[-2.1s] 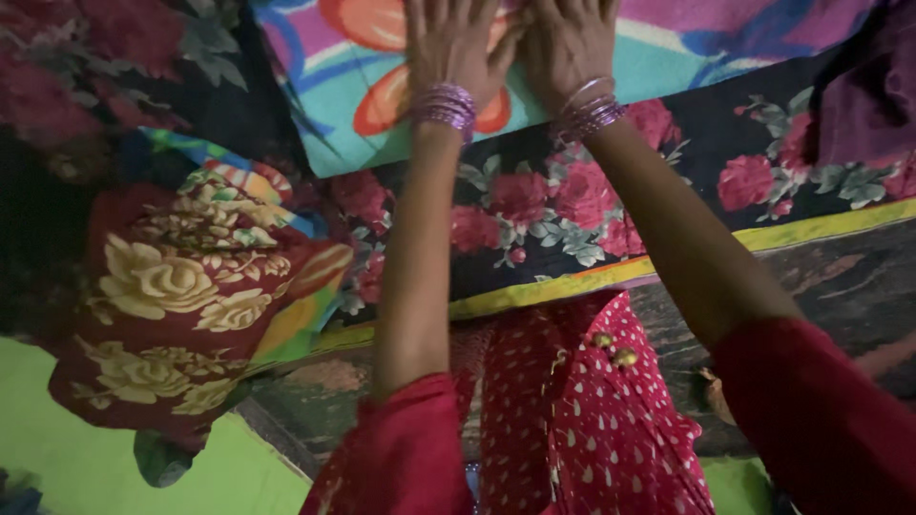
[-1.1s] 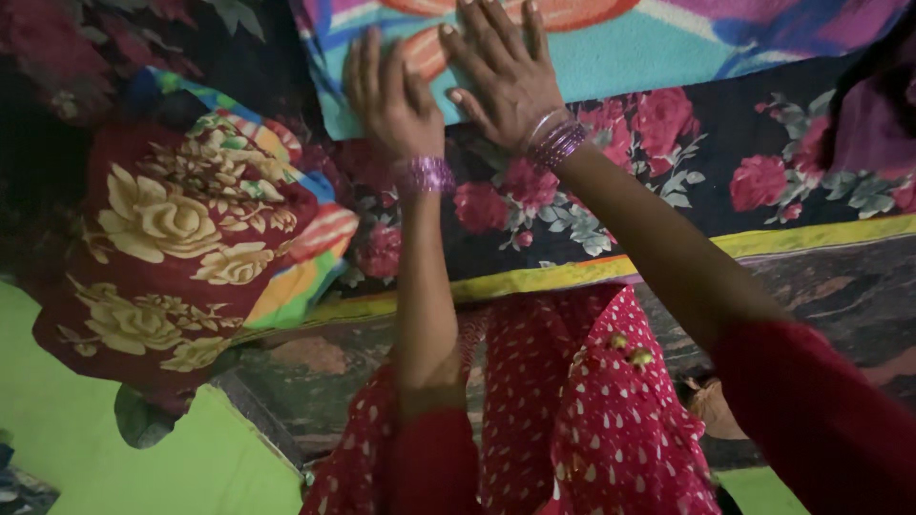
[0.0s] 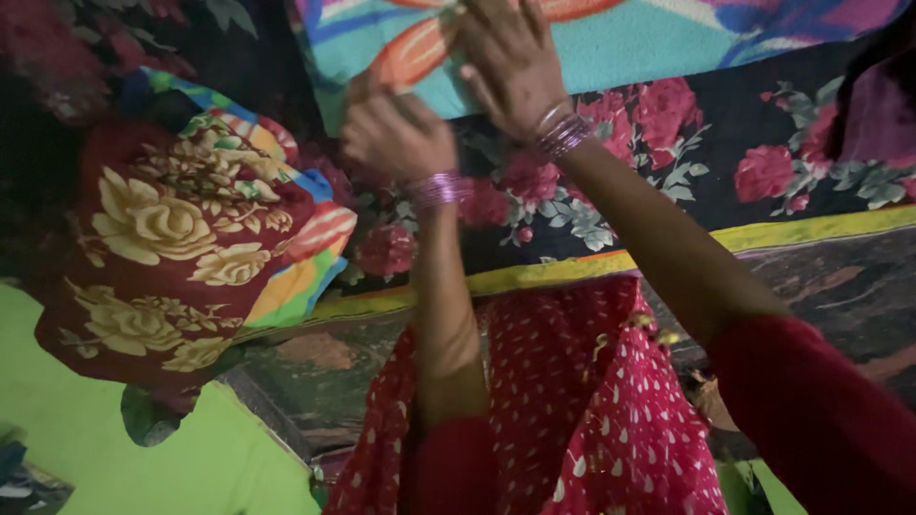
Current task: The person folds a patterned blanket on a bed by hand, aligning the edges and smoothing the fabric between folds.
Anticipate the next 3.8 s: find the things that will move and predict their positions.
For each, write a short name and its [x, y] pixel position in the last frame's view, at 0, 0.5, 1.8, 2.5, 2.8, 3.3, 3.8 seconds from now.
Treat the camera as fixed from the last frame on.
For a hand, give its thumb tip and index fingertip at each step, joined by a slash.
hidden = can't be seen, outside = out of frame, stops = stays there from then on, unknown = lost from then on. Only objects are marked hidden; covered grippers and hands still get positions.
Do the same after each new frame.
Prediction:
turquoise blanket with orange flowers: [580, 29] [579, 29] [529, 30] [549, 40] [565, 63] [576, 87] [590, 80]
left hand: [404, 87]/[377, 64] [541, 53]/outside [435, 80]/[474, 10] [456, 81]/[463, 55] [473, 140]/[472, 123] [507, 225]/[508, 188] [569, 109]/[564, 39]
right hand: [468, 67]/[467, 9] [558, 46]/outside unknown

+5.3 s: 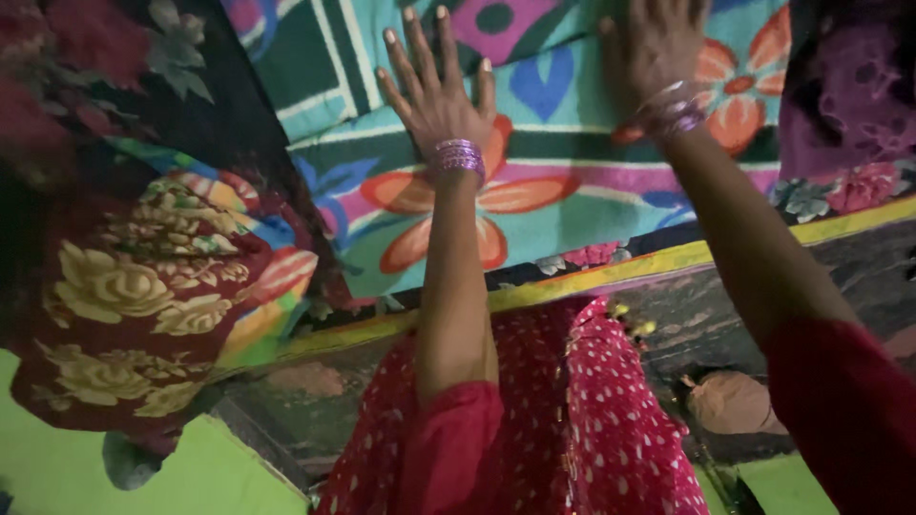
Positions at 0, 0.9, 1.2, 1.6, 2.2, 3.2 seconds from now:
left hand: [482, 64]/[439, 12] [480, 145]/[446, 103] [523, 149]/[496, 100] [498, 156]/[458, 113] [451, 177]/[409, 145] [477, 253]/[472, 206]

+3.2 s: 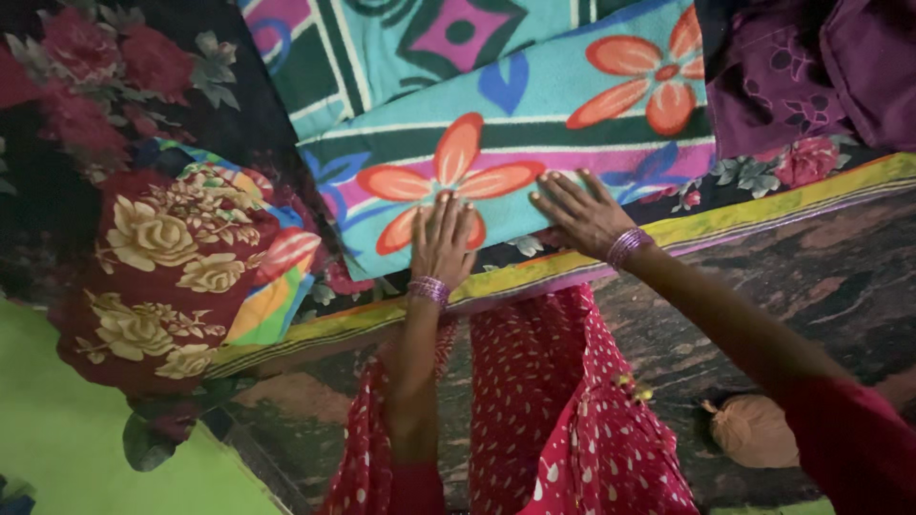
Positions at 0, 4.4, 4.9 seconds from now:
left hand: [473, 249]/[469, 203] [360, 58]/[306, 20] [469, 69]/[469, 3]
right hand: [548, 235]/[533, 190] [637, 46]/[657, 19] [537, 54]/[513, 6]

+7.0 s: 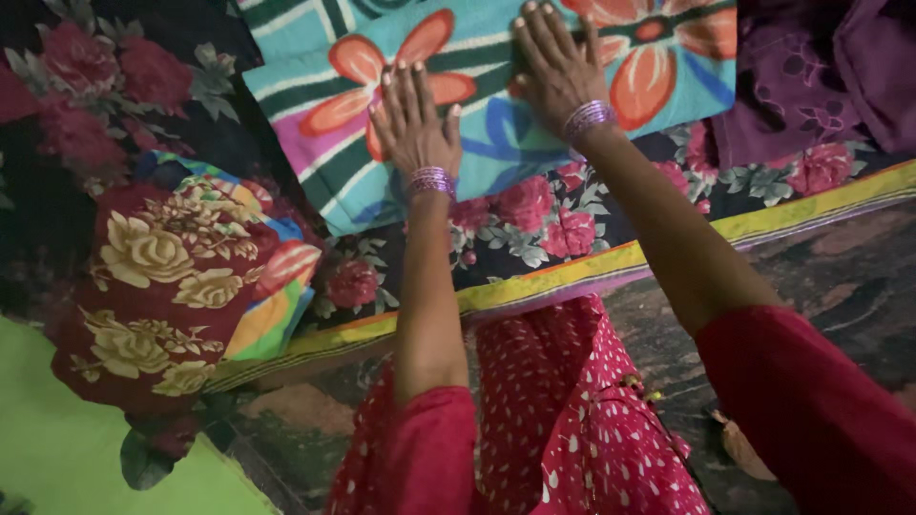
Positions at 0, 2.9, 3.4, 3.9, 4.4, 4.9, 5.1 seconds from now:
left hand: [455, 101]/[416, 60] [510, 69]/[479, 22] [468, 76]/[439, 23] [492, 80]/[471, 28] [429, 79]/[399, 30] [408, 114]/[382, 63] [378, 125]/[343, 78]
right hand: [515, 78]/[517, 19] [574, 29]/outside [579, 31]/outside [521, 68]/[517, 8] [530, 52]/outside [475, 88]/[456, 38] [490, 75]/[480, 26]

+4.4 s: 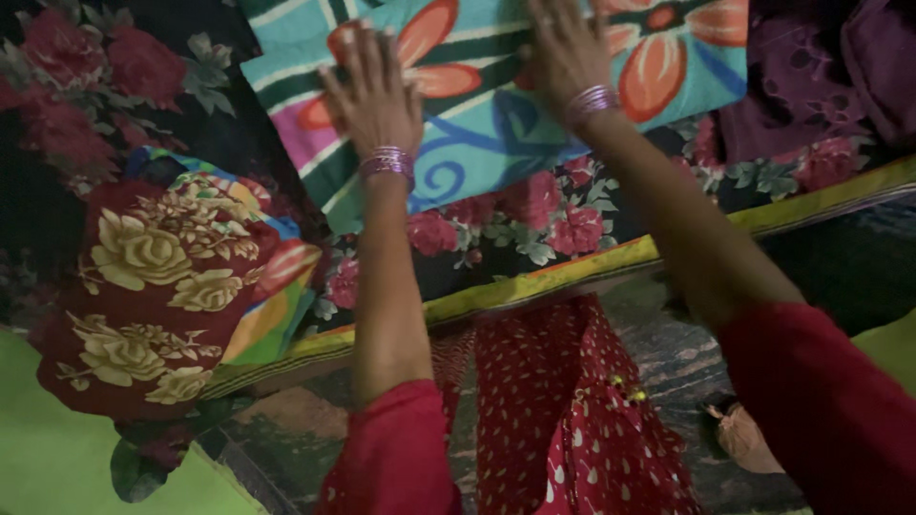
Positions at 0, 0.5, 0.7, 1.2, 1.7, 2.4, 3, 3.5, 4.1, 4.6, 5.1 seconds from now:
left hand: [422, 76]/[393, 27] [401, 112]/[375, 60] [371, 123]/[336, 74] [417, 117]/[382, 76] [340, 158]/[293, 132] [435, 173]/[414, 134] [498, 159]/[476, 120] [379, 146]/[340, 117] [488, 67]/[468, 16] [377, 76]/[337, 39] [401, 81]/[373, 36]
right hand: [524, 50]/outside [469, 86]/[450, 36] [483, 72]/[474, 23] [428, 98]/[414, 44] [543, 72]/[544, 17] [533, 120]/[533, 68] [513, 147]/[511, 95] [590, 67]/[606, 8] [514, 57]/outside [585, 12]/outside unknown

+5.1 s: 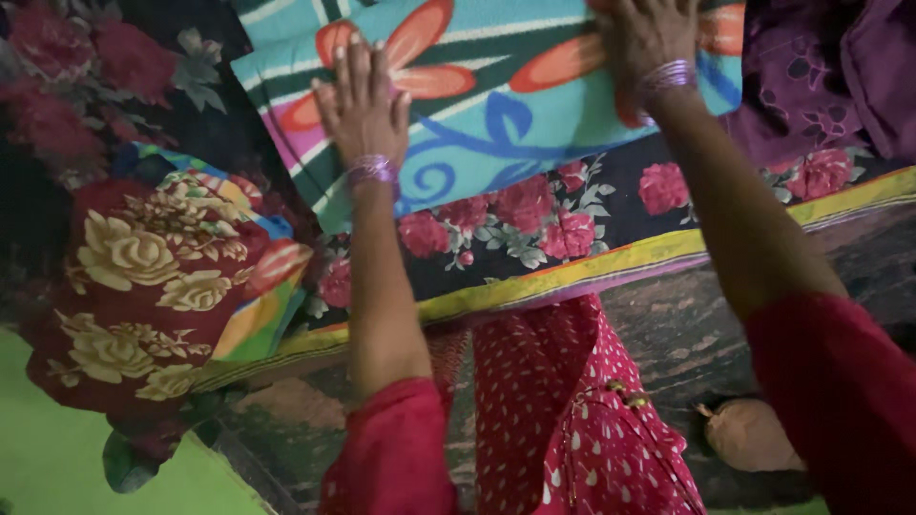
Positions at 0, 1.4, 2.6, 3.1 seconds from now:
turquoise blanket with orange flowers: [487, 69] [487, 69] [496, 95] [503, 54]
left hand: [406, 87]/[377, 41] [445, 214]/[458, 157] [458, 220]/[460, 190] [407, 126]/[416, 89]

